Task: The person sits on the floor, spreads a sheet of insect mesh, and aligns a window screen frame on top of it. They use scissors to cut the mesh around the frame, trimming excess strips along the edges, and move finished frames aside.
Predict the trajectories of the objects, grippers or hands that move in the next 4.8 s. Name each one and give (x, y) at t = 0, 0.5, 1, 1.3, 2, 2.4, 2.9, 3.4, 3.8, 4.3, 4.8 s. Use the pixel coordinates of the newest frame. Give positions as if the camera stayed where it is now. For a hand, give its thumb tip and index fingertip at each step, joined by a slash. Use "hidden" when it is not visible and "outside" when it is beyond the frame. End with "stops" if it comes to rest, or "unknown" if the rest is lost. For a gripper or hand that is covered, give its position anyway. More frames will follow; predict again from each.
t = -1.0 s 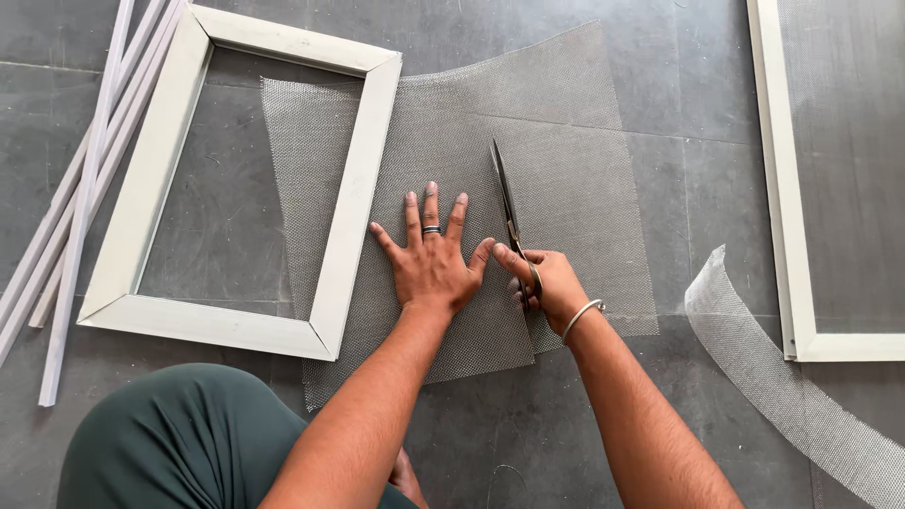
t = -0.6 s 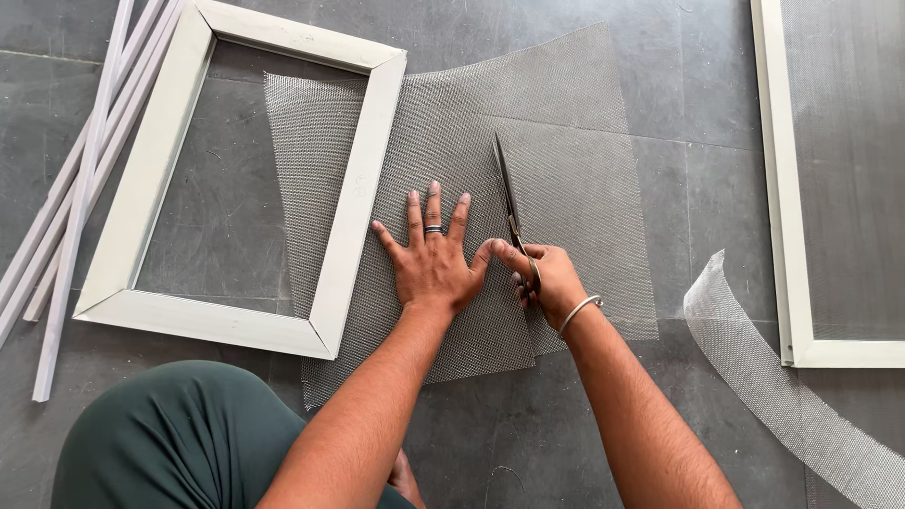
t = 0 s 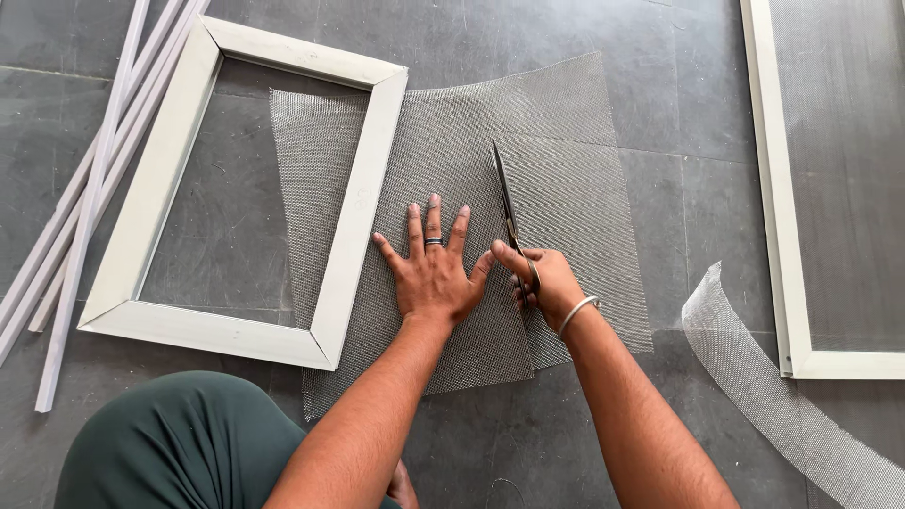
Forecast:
metal scissors: (512, 228) (507, 212) (505, 193) (501, 180) (498, 162) (496, 151) (496, 155) (494, 134) (494, 131) (497, 133) (491, 108)
wide piece of insect mesh: (573, 212) (573, 212) (573, 212) (573, 212) (573, 212) (573, 212) (573, 210) (577, 205) (578, 204) (604, 185) (600, 182)
right hand: (495, 247)/(504, 268) (490, 231)/(498, 253) (491, 209)/(496, 239) (486, 197)/(494, 224) (483, 176)/(498, 209) (480, 160)/(491, 195) (472, 173)/(492, 198) (472, 143)/(486, 174) (472, 142)/(488, 172) (479, 144)/(498, 175) (480, 115)/(497, 154)

